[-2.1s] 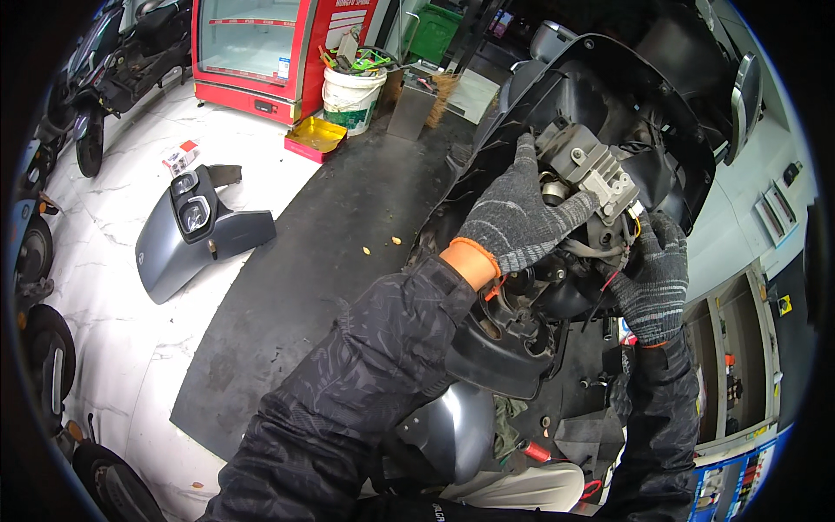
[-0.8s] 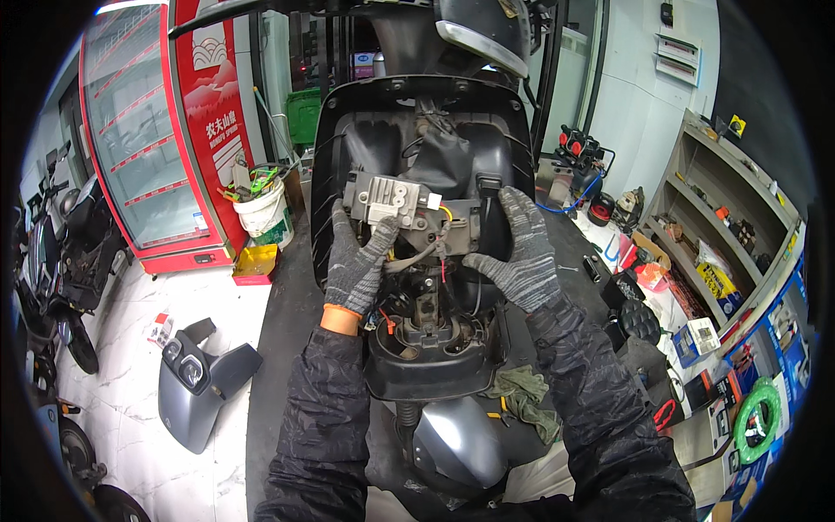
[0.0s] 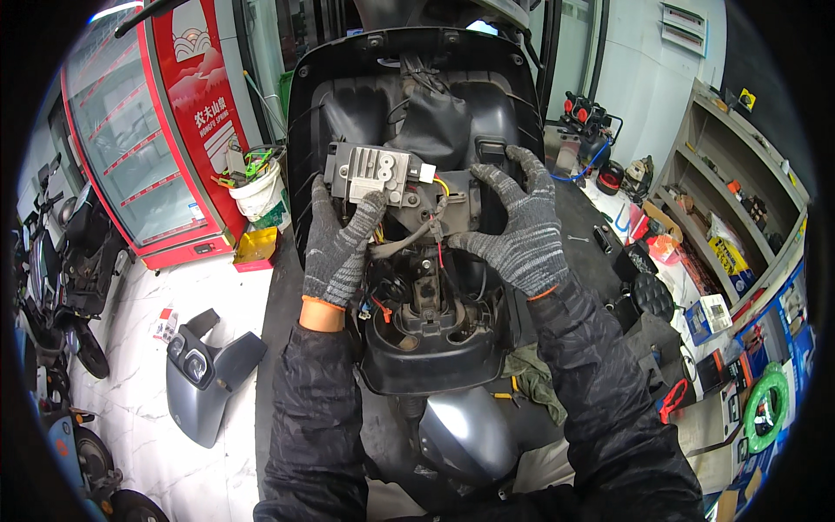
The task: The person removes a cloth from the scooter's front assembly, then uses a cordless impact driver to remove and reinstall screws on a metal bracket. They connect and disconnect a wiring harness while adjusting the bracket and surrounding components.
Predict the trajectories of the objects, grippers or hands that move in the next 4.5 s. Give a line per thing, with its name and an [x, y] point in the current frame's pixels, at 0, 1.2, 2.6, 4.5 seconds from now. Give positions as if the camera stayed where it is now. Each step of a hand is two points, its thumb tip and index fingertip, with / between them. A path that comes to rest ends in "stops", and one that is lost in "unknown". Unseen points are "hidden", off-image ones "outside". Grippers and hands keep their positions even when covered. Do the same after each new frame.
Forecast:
metal bracket with finned silver regulator: [398, 185] [377, 169] [398, 187] [450, 135]
left hand: [377, 196]/[328, 177] [320, 170]/[325, 176] [374, 189]/[333, 176] [337, 448]/[334, 449]
right hand: [461, 247]/[479, 168] [583, 310]/[589, 300] [481, 210]/[495, 141] [507, 191]/[503, 161]

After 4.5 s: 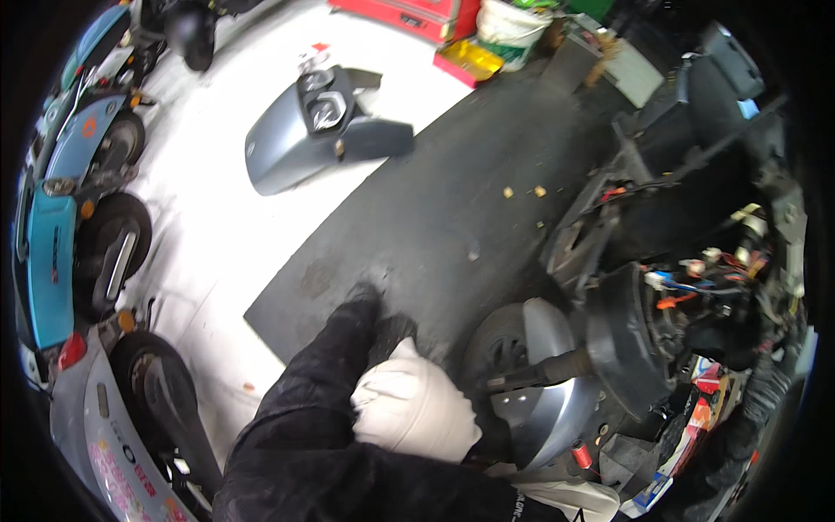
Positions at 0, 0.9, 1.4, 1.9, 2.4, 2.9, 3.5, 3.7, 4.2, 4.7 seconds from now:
metal bracket with finned silver regulator: [787, 241] [779, 236] [781, 243] [779, 248] [771, 232] [769, 223] stops
left hand: [378, 286]/[374, 284] [775, 332]/[783, 314] [761, 316]/[769, 296] [757, 324]/[789, 291] [746, 327]/[776, 294] [745, 326]/[778, 297] [748, 325]/[778, 298] stops
right hand: [770, 320]/[787, 306] [752, 300]/[772, 279] [758, 332]/[784, 322] [767, 339]/[775, 332] [765, 325]/[768, 312] [766, 310]/[769, 302] [772, 313]/[775, 307] stops

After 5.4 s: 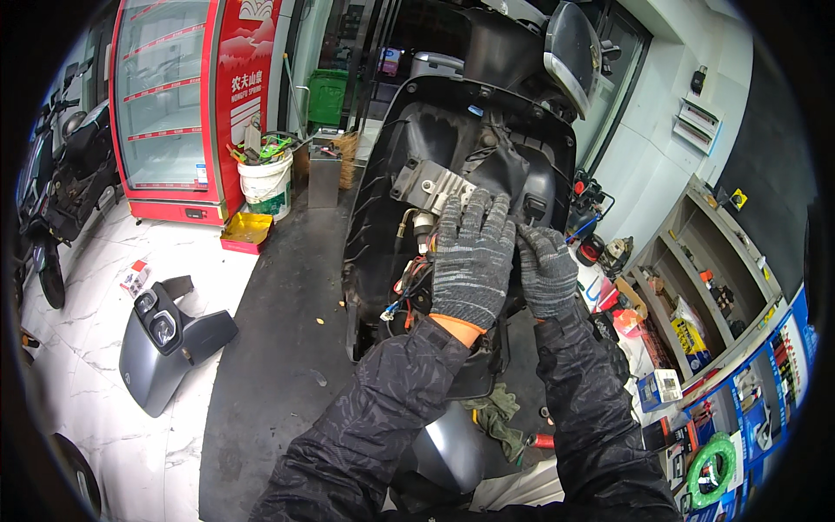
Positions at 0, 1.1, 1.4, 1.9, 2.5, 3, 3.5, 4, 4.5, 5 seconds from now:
metal bracket with finned silver regulator: [450, 196] [452, 196] [451, 197] [454, 198] [452, 197] [451, 193] [449, 195] [473, 208] stops
left hand: [509, 254]/[507, 221] [512, 244]/[517, 202] [513, 245]/[519, 202] [511, 245]/[517, 203] [509, 243]/[516, 201] [509, 240]/[520, 199] [505, 252]/[518, 204] [463, 237]/[479, 201] [259, 459]/[250, 455] [286, 433]/[279, 429]
right hand: [521, 243]/[523, 230] [513, 232]/[525, 241] [519, 228]/[528, 239] [516, 226]/[525, 239] [518, 225]/[526, 237] [520, 220]/[529, 229] [541, 257]/[549, 270] [582, 382]/[586, 381] [595, 379]/[593, 385] [592, 392]/[591, 406]

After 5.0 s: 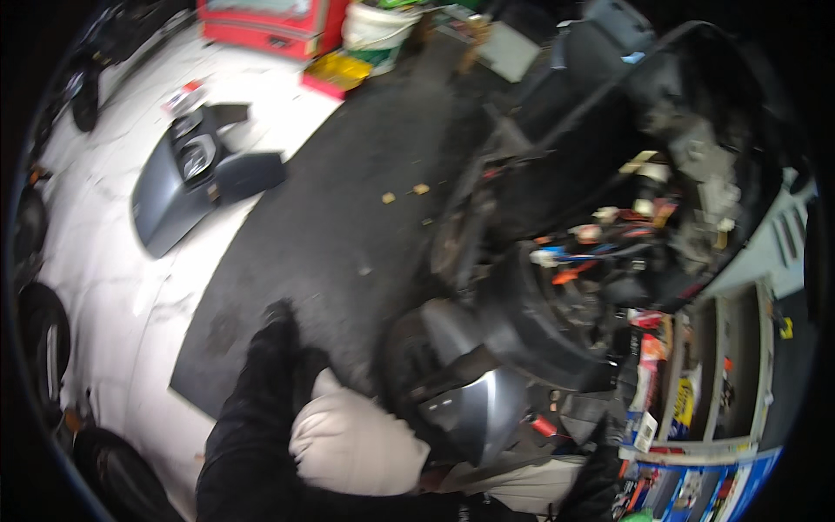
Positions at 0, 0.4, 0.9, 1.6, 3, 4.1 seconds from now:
metal bracket with finned silver regulator: [705, 189] [705, 189] [671, 160] [668, 160] [634, 156] [581, 108]
left hand: [297, 308]/[290, 301] [308, 251]/[307, 248] [654, 111]/[644, 89] [656, 109]/[657, 96] [634, 115]/[653, 102] [616, 93]/[634, 81]
right hand: [611, 409]/[602, 421] [654, 372]/[649, 371] [665, 176]/[694, 126] [667, 174]/[699, 129] [659, 174]/[691, 126] [649, 148]/[668, 109]

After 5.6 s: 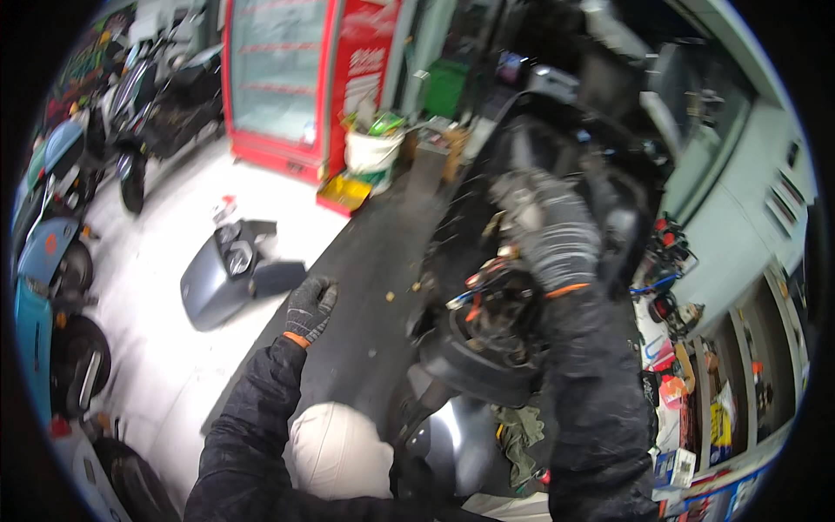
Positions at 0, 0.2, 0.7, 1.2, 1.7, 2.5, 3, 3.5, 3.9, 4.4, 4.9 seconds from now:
metal bracket with finned silver regulator: [528, 206] [552, 198] [576, 209] [533, 206] [547, 227] stops
cordless impact driver with long bit: hidden hidden hidden hidden hidden outside outside [656, 507] [598, 503] [588, 488] [582, 487]
left hand: [335, 296]/[332, 289] [310, 385]/[303, 380] [320, 401]/[320, 399] [291, 373]/[290, 371] [226, 297]/[230, 285] [269, 255]/[273, 255] [339, 259]/[339, 248] [554, 269]/[561, 253] [559, 311]/[574, 305] [555, 313]/[574, 315] [561, 322]/[577, 327]
right hand: [516, 213]/[531, 174] [542, 204]/[554, 163] [554, 207]/[570, 162] [519, 225]/[538, 168] [609, 442]/[620, 433] [475, 521]/outside [500, 521]/[508, 516] [637, 508]/[647, 500] [549, 503]/[560, 485] [530, 488]/[544, 469] [534, 493]/[555, 470]

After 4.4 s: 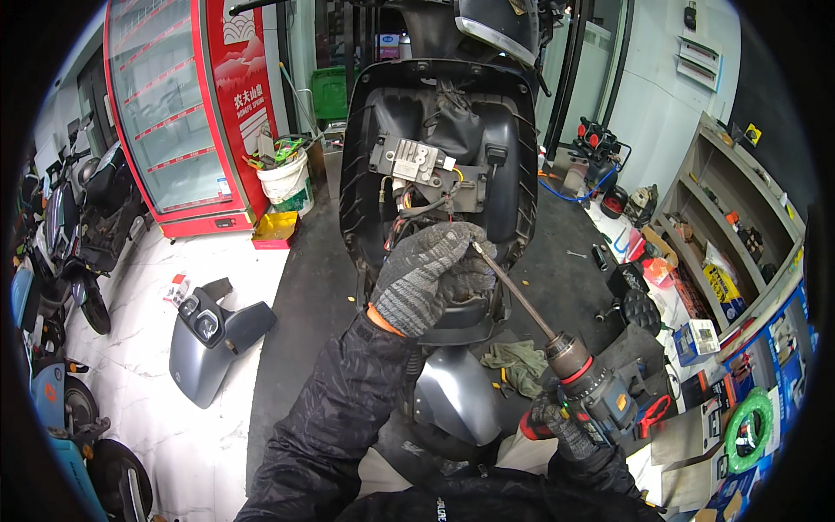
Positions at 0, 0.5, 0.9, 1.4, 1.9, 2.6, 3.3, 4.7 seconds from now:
cordless impact driver with long bit: [594, 388] [588, 389] [574, 395] [517, 334] [512, 328] [512, 324] [516, 320] [506, 321]
small silver screw: [476, 245] [485, 250] [478, 259] [480, 209] hidden hidden hidden hidden
left hand: [455, 237]/[477, 233] [465, 243]/[485, 242] [464, 250]/[480, 253] [485, 240]/[487, 215] [493, 232]/[498, 222] [505, 248]/[522, 245] [512, 246]/[522, 244] [511, 250]/[506, 241]
right hand: [537, 410]/[541, 387] [543, 412]/[552, 383] [542, 405]/[544, 381] [497, 361]/[504, 335] [496, 352]/[504, 331] [489, 355]/[512, 330] [496, 344]/[505, 322] [485, 343]/[502, 322]

